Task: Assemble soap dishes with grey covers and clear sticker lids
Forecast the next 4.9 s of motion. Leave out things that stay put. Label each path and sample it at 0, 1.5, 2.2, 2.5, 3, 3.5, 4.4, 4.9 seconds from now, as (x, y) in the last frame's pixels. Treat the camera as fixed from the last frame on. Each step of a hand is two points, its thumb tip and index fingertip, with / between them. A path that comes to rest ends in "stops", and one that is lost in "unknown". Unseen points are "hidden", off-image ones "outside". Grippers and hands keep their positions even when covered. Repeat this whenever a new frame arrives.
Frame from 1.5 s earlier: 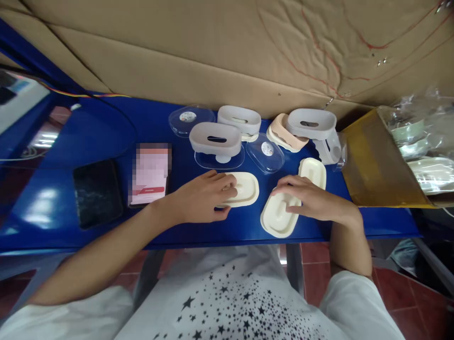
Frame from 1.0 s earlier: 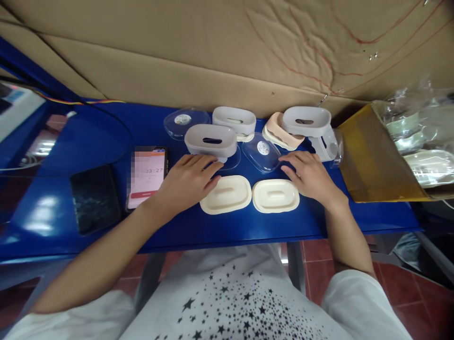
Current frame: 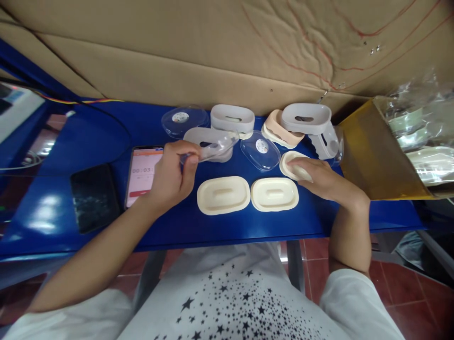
cream soap dish base: (223, 195) (223, 195) (223, 195) (223, 195) (223, 195) (227, 194) (199, 179) (199, 179)
cream soap dish base: (275, 195) (275, 195) (275, 195) (275, 195) (275, 195) (275, 195) (261, 198) (258, 199)
cream soap dish base: (297, 167) (309, 172) stops
grey slotted cover: (232, 118) (232, 118) (231, 119) (250, 119) (288, 187) (277, 193) (261, 195) (258, 196)
clear lid with sticker: (211, 149) (173, 110) (160, 116) (156, 119) (138, 120) stops
clear lid with sticker: (260, 150) (266, 157) (265, 156) (265, 156) (265, 156) (265, 156) (265, 156) (270, 162)
left hand: (194, 157)/(202, 153) (171, 129)/(163, 121) unknown
right hand: (297, 178)/(286, 167) (285, 162)/(270, 150) (242, 132)/(234, 123) (261, 138)/(253, 128) (300, 207)/(292, 196) (292, 214)/(284, 201) (278, 174)/(265, 157) (273, 180)/(270, 155)

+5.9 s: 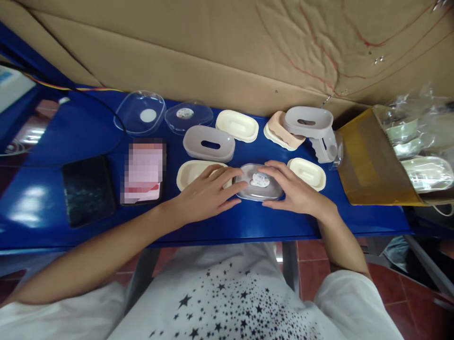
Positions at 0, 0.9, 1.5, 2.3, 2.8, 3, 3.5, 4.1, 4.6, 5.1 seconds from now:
cream soap dish base: (201, 176) (201, 176) (223, 185) (235, 187) (238, 182) (238, 182) (239, 182) (254, 193) (270, 189) (264, 184)
cream soap dish base: (258, 187) (273, 154) stops
cream soap dish base: (237, 126) (237, 126) (237, 126) (237, 126) (237, 126) (237, 126) (237, 126) (237, 126) (247, 124) (217, 166)
grey slotted cover: (209, 144) (212, 146) (224, 180) (235, 183) (238, 179) (238, 179) (239, 180) (254, 190) (270, 187) (263, 182)
grey slotted cover: (258, 184) (273, 152) stops
clear lid with sticker: (189, 117) (189, 117) (189, 117) (185, 117) (204, 141) (214, 147) (239, 176) (255, 189) (272, 186) (264, 181)
clear lid with sticker: (259, 181) (274, 149) stops
left hand: (238, 195)/(243, 185) (206, 157)/(211, 154) (217, 194)/(222, 190) (220, 137)/(227, 118) (205, 155)/(209, 134) (216, 166)/(212, 141) (234, 192)/(241, 171) (248, 207)/(255, 179) (235, 147)/(238, 130) (209, 185)/(212, 177)
right hand: (264, 202)/(258, 169) (256, 195)/(243, 189) (247, 198)/(235, 189) (248, 201)/(243, 195) (253, 196)/(244, 194) (255, 193)/(245, 189) (255, 196)/(245, 179) (259, 206)/(255, 183) (274, 212)/(269, 170) (263, 207)/(259, 168)

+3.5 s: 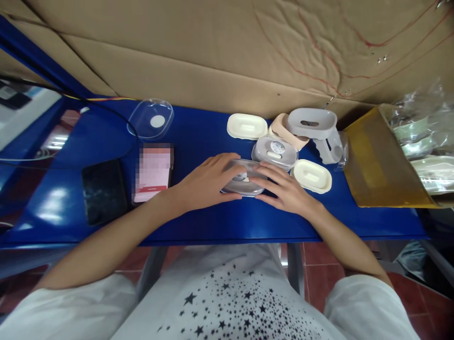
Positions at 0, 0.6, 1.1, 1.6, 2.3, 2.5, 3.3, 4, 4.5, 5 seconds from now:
cream soap dish base: (242, 183) (257, 194) (273, 190) (266, 185) (272, 186) (269, 184) (232, 156) (230, 147) stops
cream soap dish base: (275, 155) (275, 155) (275, 155) (275, 155) (275, 155) (275, 155) (260, 138) (244, 124) stops
cream soap dish base: (311, 176) (311, 176) (311, 176) (311, 176) (311, 176) (311, 176) (311, 176) (310, 176) (279, 173) (280, 172)
cream soap dish base: (247, 127) (247, 127) (249, 126) (221, 167) (214, 168) (213, 168) (234, 202) (234, 202) (236, 202) (245, 200)
grey slotted cover: (242, 180) (257, 191) (273, 188) (266, 183) (272, 184) (269, 182) (232, 154) (230, 145) stops
grey slotted cover: (275, 153) (275, 153) (275, 153) (275, 153) (275, 153) (275, 153) (260, 135) (244, 122) stops
clear lid with sticker: (242, 177) (258, 189) (274, 186) (266, 181) (272, 182) (269, 180) (231, 151) (230, 142) stops
clear lid with sticker: (275, 150) (275, 150) (275, 150) (275, 150) (275, 150) (275, 150) (261, 133) (244, 119) stops
left hand: (238, 193)/(245, 172) (252, 208)/(259, 180) (239, 148)/(242, 132) (214, 186)/(217, 178) (231, 191)/(240, 175) (231, 188)/(239, 171) (220, 183)/(232, 174) (229, 178)/(230, 154) (220, 211)/(232, 195) (234, 214)/(238, 196)
right hand: (258, 196)/(248, 180) (262, 207)/(258, 183) (277, 213)/(272, 171) (266, 208)/(262, 169) (276, 205)/(276, 171) (271, 203)/(276, 169) (271, 158)/(273, 141) (310, 169)/(300, 164) (284, 174)/(276, 166) (310, 139)/(309, 131)

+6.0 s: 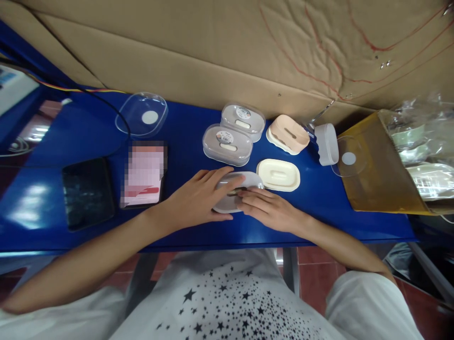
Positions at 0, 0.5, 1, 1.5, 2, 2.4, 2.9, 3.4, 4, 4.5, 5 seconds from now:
cream soap dish base: (233, 198) (234, 194) (238, 196) (238, 196) (238, 196) (243, 198) (243, 195) (243, 192) (240, 192) stops
grey slotted cover: (326, 144) (326, 144) (326, 142) (327, 160) stops
clear lid with sticker: (349, 157) (349, 157) (348, 167) (348, 173) (334, 191) (348, 213) (246, 192) (242, 187) stops
left hand: (228, 212)/(242, 180) (228, 213)/(240, 183) (226, 211)/(239, 187) (227, 211)/(240, 188) (229, 212)/(240, 188) (234, 219)/(246, 182) (240, 218)/(241, 166) (237, 209)/(245, 170) (231, 206)/(245, 175) stops
right hand: (248, 209)/(233, 209) (269, 199)/(262, 177) (308, 155)/(322, 134) (361, 150)/(364, 136) (328, 178)/(332, 170) (338, 187)/(336, 174) (233, 209)/(226, 200) (253, 206)/(242, 184) (243, 208)/(235, 187) (239, 213)/(233, 184) (247, 207)/(239, 180)

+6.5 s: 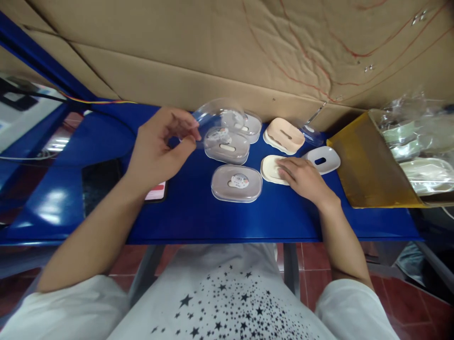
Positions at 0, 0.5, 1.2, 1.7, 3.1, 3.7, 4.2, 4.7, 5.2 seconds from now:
cream soap dish base: (280, 170) (273, 168) (274, 169) (274, 169) (279, 169) (281, 169) (271, 168) stops
cream soap dish base: (236, 186) (236, 186) (236, 186) (236, 186) (236, 186) (236, 186) (236, 186) (223, 186) (222, 183)
grey slotted cover: (236, 183) (236, 183) (236, 183) (236, 183) (236, 183) (236, 183) (236, 183) (223, 183) (222, 180)
grey slotted cover: (322, 161) (322, 161) (314, 158) (274, 163) (280, 166) (280, 167) (271, 167) stops
clear lid with sticker: (219, 120) (217, 140) (199, 138) (204, 140) (283, 161) (281, 164) (271, 164) stops
clear lid with sticker: (237, 181) (237, 181) (237, 181) (237, 181) (237, 181) (237, 181) (237, 181) (224, 181) (223, 179)
peach slotted cover: (285, 134) (285, 134) (285, 134) (285, 134) (285, 134) (285, 134) (285, 134) (279, 133) (293, 145)
cream soap dish base: (281, 144) (281, 144) (281, 144) (281, 144) (281, 144) (281, 144) (281, 144) (274, 141) (289, 153)
left hand: (197, 141)/(198, 133) (209, 144)/(209, 123) (189, 138)/(191, 120) (198, 137)/(197, 124) (278, 153)/(284, 149) (271, 173)/(279, 154) (259, 186)/(264, 167) (233, 193)/(241, 174) (231, 189)/(240, 172)
right hand: (280, 171)/(275, 163) (274, 172)/(266, 162) (314, 167)/(309, 162) (280, 180)/(267, 172) (285, 178)/(284, 153) (280, 183)/(277, 158) (306, 149)/(307, 132) (278, 145)/(275, 136) (302, 154)/(300, 148)

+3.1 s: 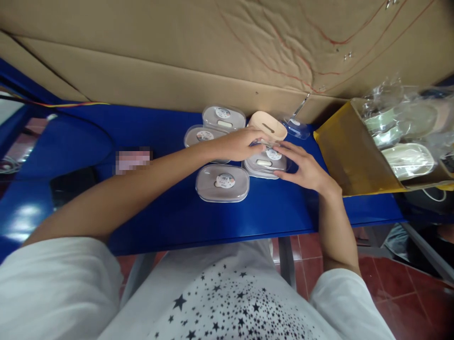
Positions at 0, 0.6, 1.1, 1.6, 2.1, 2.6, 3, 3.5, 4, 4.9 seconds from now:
cream soap dish base: (265, 165) (265, 165) (253, 165) stops
cream soap dish base: (222, 185) (222, 185) (222, 185) (210, 187) (208, 184) (209, 183) (209, 183) (209, 183) (209, 183) (229, 188)
grey slotted cover: (222, 183) (222, 183) (222, 183) (209, 184) (208, 181) (208, 180) (208, 180) (208, 180) (208, 180) (229, 185)
grey slotted cover: (265, 161) (265, 162) (255, 163) stops
clear lid with sticker: (267, 157) (266, 160) (255, 161) stops
clear lid with sticker: (223, 181) (223, 181) (223, 181) (210, 182) (208, 179) (209, 178) (209, 178) (209, 178) (209, 178) (229, 183)
clear lid with sticker: (296, 125) (296, 125) (295, 127) (290, 125) (290, 125) (290, 125) (290, 125) (301, 137) (275, 141) (296, 138)
peach slotted cover: (267, 127) (267, 127) (267, 127) (264, 127) (279, 139) (278, 142) (277, 143) (278, 146) (278, 146) (295, 139)
cream soap dish base: (262, 138) (262, 138) (262, 138) (258, 136) (275, 148) (275, 149) (276, 148) (277, 150) (277, 150) (294, 144)
left hand: (265, 149)/(271, 144) (259, 169)/(266, 149) (247, 183)/(251, 164) (221, 193)/(228, 172) (218, 189)/(226, 170) (217, 189)/(227, 170) (218, 189)/(228, 170) (219, 191)/(229, 170) (214, 194)/(226, 171) (236, 198)/(245, 175)
right hand: (273, 173)/(271, 148) (269, 179)/(264, 154) (293, 142)/(293, 125) (265, 140)/(262, 131) (289, 148)/(287, 141) (283, 156)/(278, 149) (276, 159)/(272, 152) (296, 149)/(303, 135) (278, 160)/(279, 138) (290, 153)/(298, 129)

